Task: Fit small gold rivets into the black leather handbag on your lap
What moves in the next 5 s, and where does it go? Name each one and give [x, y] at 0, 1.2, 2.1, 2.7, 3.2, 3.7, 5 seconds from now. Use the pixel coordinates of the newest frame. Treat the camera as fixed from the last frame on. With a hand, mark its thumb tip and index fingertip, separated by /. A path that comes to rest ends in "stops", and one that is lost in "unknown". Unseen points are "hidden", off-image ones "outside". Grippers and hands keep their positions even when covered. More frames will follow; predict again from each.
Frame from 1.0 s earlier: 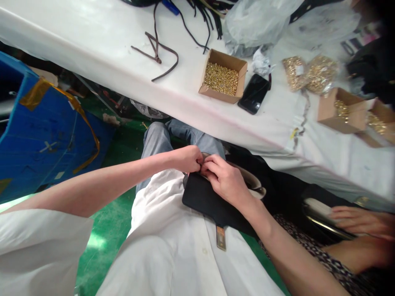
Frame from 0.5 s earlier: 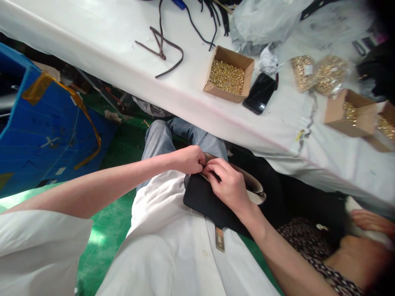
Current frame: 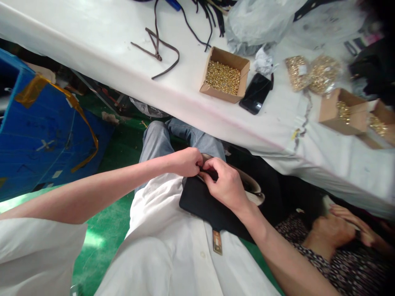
left hand: [195, 170]/[195, 173] [199, 169]/[201, 177] stops
right hand: [205, 173]/[205, 171] [208, 176]/[205, 177] [210, 177]/[206, 177] [209, 176]/[206, 177] [208, 176]/[209, 176] [205, 176]/[208, 172] [212, 176]/[207, 177]

